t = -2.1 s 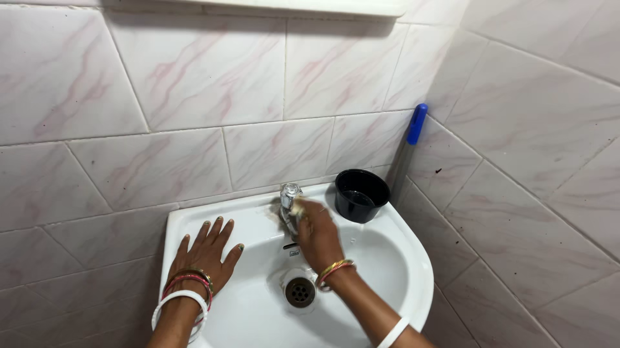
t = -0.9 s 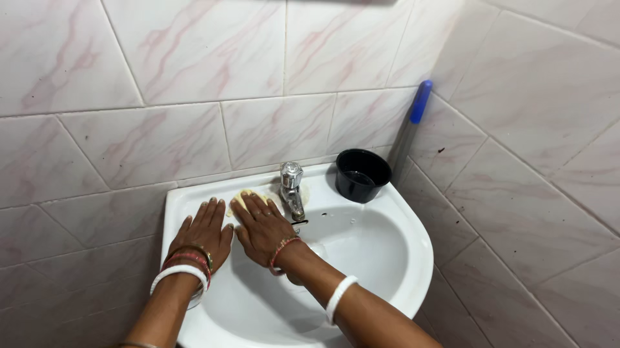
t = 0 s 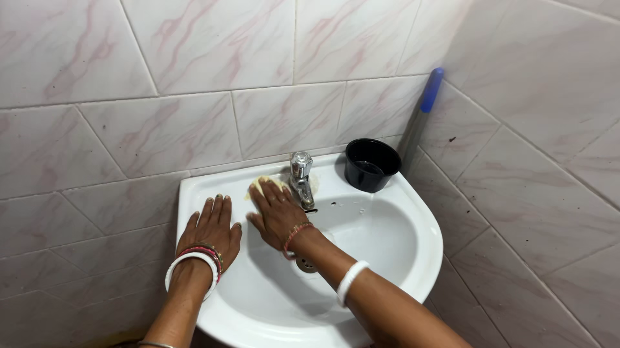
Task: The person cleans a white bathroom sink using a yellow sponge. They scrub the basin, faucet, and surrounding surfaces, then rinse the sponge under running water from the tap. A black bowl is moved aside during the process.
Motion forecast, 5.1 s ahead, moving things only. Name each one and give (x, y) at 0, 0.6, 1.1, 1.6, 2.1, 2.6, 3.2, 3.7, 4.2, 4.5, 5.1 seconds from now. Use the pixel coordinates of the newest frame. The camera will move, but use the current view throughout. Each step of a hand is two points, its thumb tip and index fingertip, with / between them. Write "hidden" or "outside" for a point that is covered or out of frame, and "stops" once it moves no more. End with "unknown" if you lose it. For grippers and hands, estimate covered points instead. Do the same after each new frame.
yellow sponge: (265, 189) (315, 206) (317, 181) (323, 177) (328, 177) (331, 185) (325, 182) (327, 192) (326, 190) (321, 180) (323, 178)
right hand: (252, 215)/(254, 186) (328, 225)/(297, 214) (319, 220)/(306, 176) (317, 213)/(314, 170) (330, 216)/(321, 172) (336, 230)/(321, 182) (327, 225)/(316, 178) (335, 238)/(319, 189) (331, 234)/(315, 186) (325, 225)/(310, 179) (327, 213)/(315, 172)

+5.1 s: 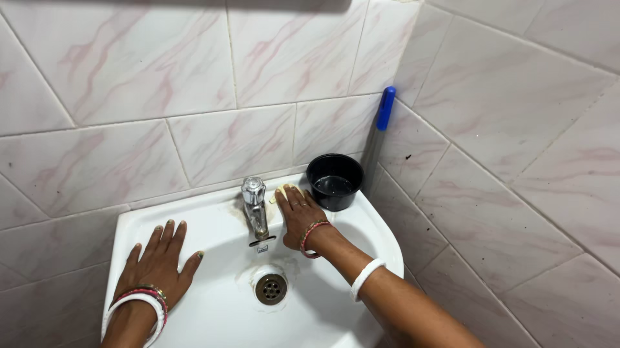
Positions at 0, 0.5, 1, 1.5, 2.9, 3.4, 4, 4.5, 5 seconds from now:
yellow sponge: (287, 194) (295, 194) (295, 201) (296, 209) (286, 194) (295, 198) (298, 197) (303, 205) (297, 219)
right hand: (293, 231)/(279, 189) (301, 233)/(286, 188) (300, 242)/(285, 197) (306, 254)/(285, 205) (297, 233)/(276, 190) (309, 238)/(287, 194) (303, 237)/(287, 194) (320, 242)/(294, 203) (319, 246)/(291, 231)

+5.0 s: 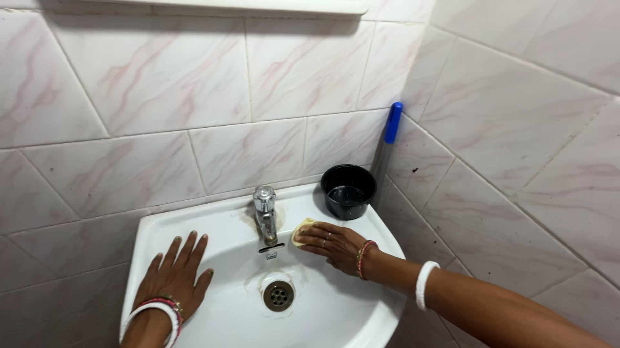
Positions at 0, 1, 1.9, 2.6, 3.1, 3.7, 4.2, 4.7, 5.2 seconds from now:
yellow sponge: (306, 234) (347, 242) (336, 252) (316, 302) (315, 295) (327, 307) (231, 233) (240, 224) (218, 244)
left hand: (209, 273)/(203, 239) (209, 273)/(204, 238) (211, 280)/(204, 243) (213, 292)/(206, 247) (212, 295)/(206, 252) (210, 292)/(205, 249) (200, 277)/(192, 249) (201, 275)/(189, 237) (230, 264)/(224, 230)
right hand: (327, 261)/(300, 245) (355, 267)/(360, 260) (351, 273)/(337, 260) (321, 310)/(302, 298) (337, 317)/(322, 314) (334, 313)/(325, 311) (235, 259)/(222, 240) (218, 252)/(228, 224) (245, 249)/(249, 222)

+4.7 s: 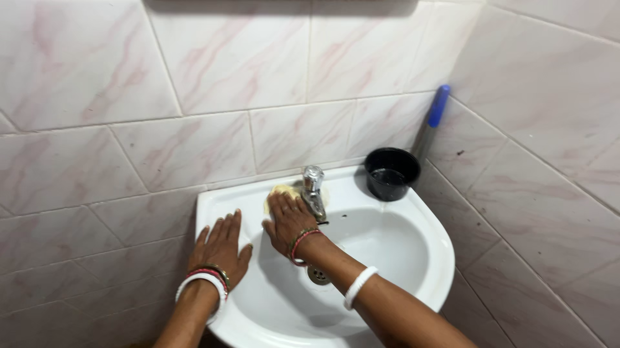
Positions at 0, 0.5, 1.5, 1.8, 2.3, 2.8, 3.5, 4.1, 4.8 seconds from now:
yellow sponge: (282, 199) (263, 217) (244, 204) (221, 235) (224, 214) (222, 211) (224, 211) stops
left hand: (247, 245)/(235, 210) (275, 236)/(267, 204) (256, 220)/(253, 197) (243, 247)/(232, 222) (256, 227)/(234, 205) (257, 223)/(230, 199) (261, 225)/(233, 201) stops
right hand: (262, 224)/(270, 199) (290, 222)/(292, 197) (302, 230)/(303, 199) (300, 228)/(302, 200) (299, 230)/(304, 198) (299, 232)/(304, 198) (320, 226)/(305, 196) (335, 229)/(309, 205) (296, 206)/(296, 171)

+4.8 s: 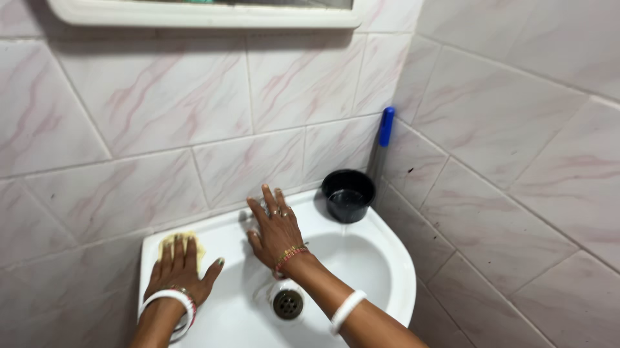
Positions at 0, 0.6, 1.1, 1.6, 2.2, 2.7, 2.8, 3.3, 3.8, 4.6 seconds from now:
yellow sponge: (180, 248) (191, 243) (197, 244) (176, 267) (178, 256) (174, 256) (174, 254) (172, 258) (171, 276) (170, 267)
left hand: (221, 261)/(190, 238) (228, 256)/(199, 233) (226, 257)/(208, 232) (212, 276)/(183, 253) (215, 262)/(187, 244) (215, 265)/(183, 245) (214, 263)/(183, 244) (213, 266)/(180, 247) (216, 285)/(180, 266) (216, 260)/(180, 265)
right hand: (252, 236)/(250, 200) (265, 225)/(256, 213) (256, 233)/(252, 220) (259, 235)/(254, 219) (259, 237)/(255, 221) (256, 238)/(255, 220) (256, 238)/(254, 221) (254, 238)/(253, 219) stops

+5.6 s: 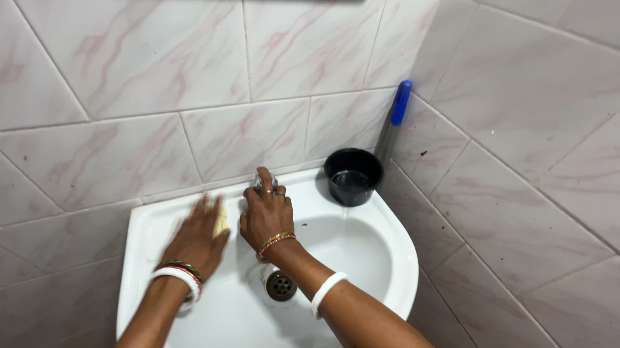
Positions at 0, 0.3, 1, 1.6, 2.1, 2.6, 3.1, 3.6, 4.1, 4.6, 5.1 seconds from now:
yellow sponge: (212, 218) (167, 235) (170, 244) (172, 237) (169, 251) (185, 246) (196, 229) (167, 232) (170, 227) (169, 243) (166, 251)
left hand: (228, 233)/(215, 202) (189, 241)/(165, 218) (199, 250)/(184, 221) (197, 240)/(183, 214) (196, 257)/(182, 230) (205, 256)/(199, 226) (224, 236)/(207, 208) (201, 236)/(178, 211) (203, 233)/(181, 207) (204, 246)/(182, 219) (193, 260)/(181, 230)

